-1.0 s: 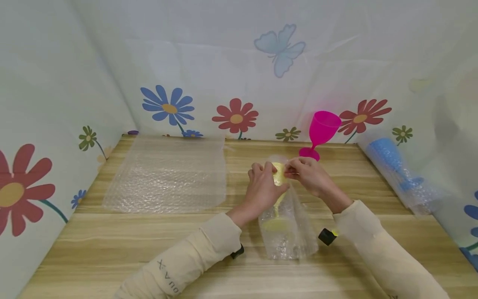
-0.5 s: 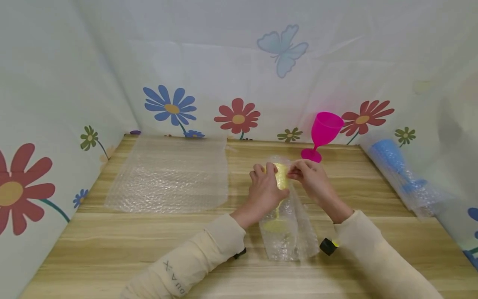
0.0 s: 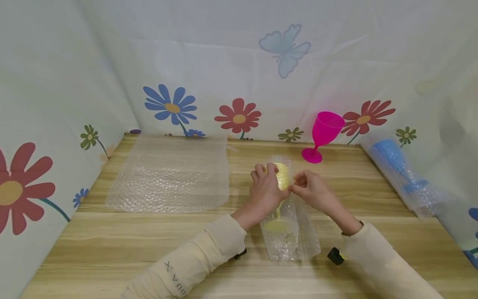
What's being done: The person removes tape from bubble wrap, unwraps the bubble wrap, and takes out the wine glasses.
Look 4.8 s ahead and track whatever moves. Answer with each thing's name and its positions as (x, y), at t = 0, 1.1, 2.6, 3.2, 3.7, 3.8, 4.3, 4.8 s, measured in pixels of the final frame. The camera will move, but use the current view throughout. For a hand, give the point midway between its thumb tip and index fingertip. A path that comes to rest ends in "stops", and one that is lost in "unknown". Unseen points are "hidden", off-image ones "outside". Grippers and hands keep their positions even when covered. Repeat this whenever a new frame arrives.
yellow plastic wine glass: (279, 198) (275, 198) (270, 200) (274, 203) (272, 202) (273, 201) (273, 201) (276, 196)
clear bubble wrap sheet: (289, 215) (285, 213) (275, 213) (282, 215) (281, 215) (282, 216) (296, 217) (306, 214)
left hand: (278, 180) (276, 179) (266, 181) (266, 186) (268, 187) (268, 188) (267, 187) (268, 182)
right hand: (287, 182) (293, 184) (285, 182) (283, 179) (283, 178) (284, 179) (312, 189) (316, 192)

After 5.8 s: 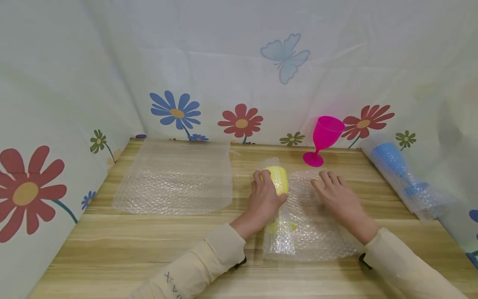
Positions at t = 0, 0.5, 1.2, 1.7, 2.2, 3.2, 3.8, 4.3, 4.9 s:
yellow plastic wine glass: (279, 197) (279, 197) (274, 195) (279, 195) (292, 196) (282, 195) (282, 195) (280, 195) (277, 196)
clear bubble wrap sheet: (308, 215) (307, 214) (304, 214) (309, 214) (323, 214) (318, 215) stops
right hand: (314, 188) (308, 205) (301, 215) (305, 213) (317, 208) (299, 200) (297, 206) stops

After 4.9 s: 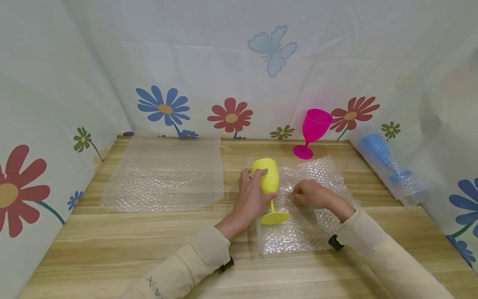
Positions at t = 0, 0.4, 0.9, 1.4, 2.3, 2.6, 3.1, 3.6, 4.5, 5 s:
yellow plastic wine glass: (269, 189) (268, 189) (266, 189) (266, 189) (268, 188) (271, 188) (275, 188) (286, 183) (304, 153) (301, 137)
left hand: (266, 182) (264, 182) (261, 181) (251, 182) (242, 203) (246, 205) (243, 205) (244, 209) (245, 203) (245, 201)
right hand: (288, 199) (286, 196) (271, 194) (269, 191) (263, 196) (266, 196) (269, 197) (277, 192) (288, 161) (286, 143)

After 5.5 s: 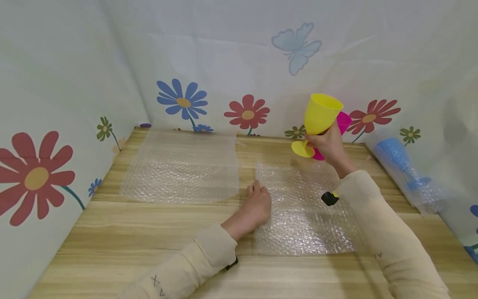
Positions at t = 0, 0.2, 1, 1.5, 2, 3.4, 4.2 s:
yellow plastic wine glass: (316, 124) (314, 122) (304, 126) (300, 130) stops
clear bubble wrap sheet: (317, 207) (317, 207) (317, 207) (317, 207) (317, 207) (316, 207) (258, 199)
left hand: (259, 200) (259, 201) (258, 203) (259, 203) (259, 202) (263, 190) (229, 154)
right hand: (302, 128) (301, 125) (296, 129) (292, 132) (286, 140) stops

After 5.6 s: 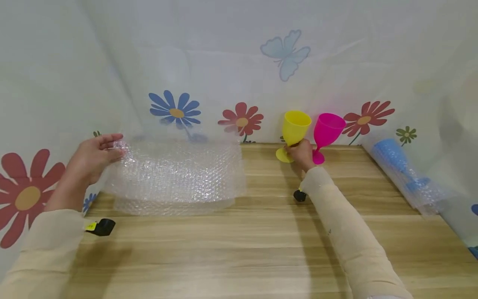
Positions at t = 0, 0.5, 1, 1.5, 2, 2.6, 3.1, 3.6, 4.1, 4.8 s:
clear bubble wrap sheet: (178, 169) (176, 174) (179, 175) (180, 175) (180, 176) (181, 176) stops
left hand: (123, 144) (126, 164) (131, 163) (135, 168) (138, 169) stops
right hand: (282, 147) (282, 146) (282, 146) (282, 146) (282, 146) (282, 147) (281, 148) (283, 148) (307, 161) (345, 165)

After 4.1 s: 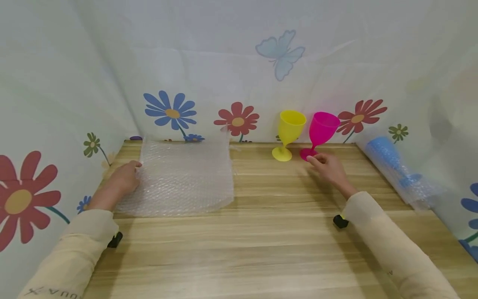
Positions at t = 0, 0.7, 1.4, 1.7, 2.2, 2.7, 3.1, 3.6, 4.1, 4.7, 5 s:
blue wine glass in bubble wrap: (396, 169) (396, 169) (396, 169) (396, 169) (395, 169) (392, 169) (387, 174) (366, 186) (340, 195) (308, 209) (304, 209)
left hand: (136, 171) (136, 172) (136, 171) (136, 171) (137, 171) (137, 171) (137, 171) (137, 172) (137, 172) (134, 172) (126, 164)
right hand: (303, 159) (340, 163) (379, 155) (386, 158) (381, 160) (381, 163) (376, 169) (357, 177) (330, 188) (296, 202) (295, 207)

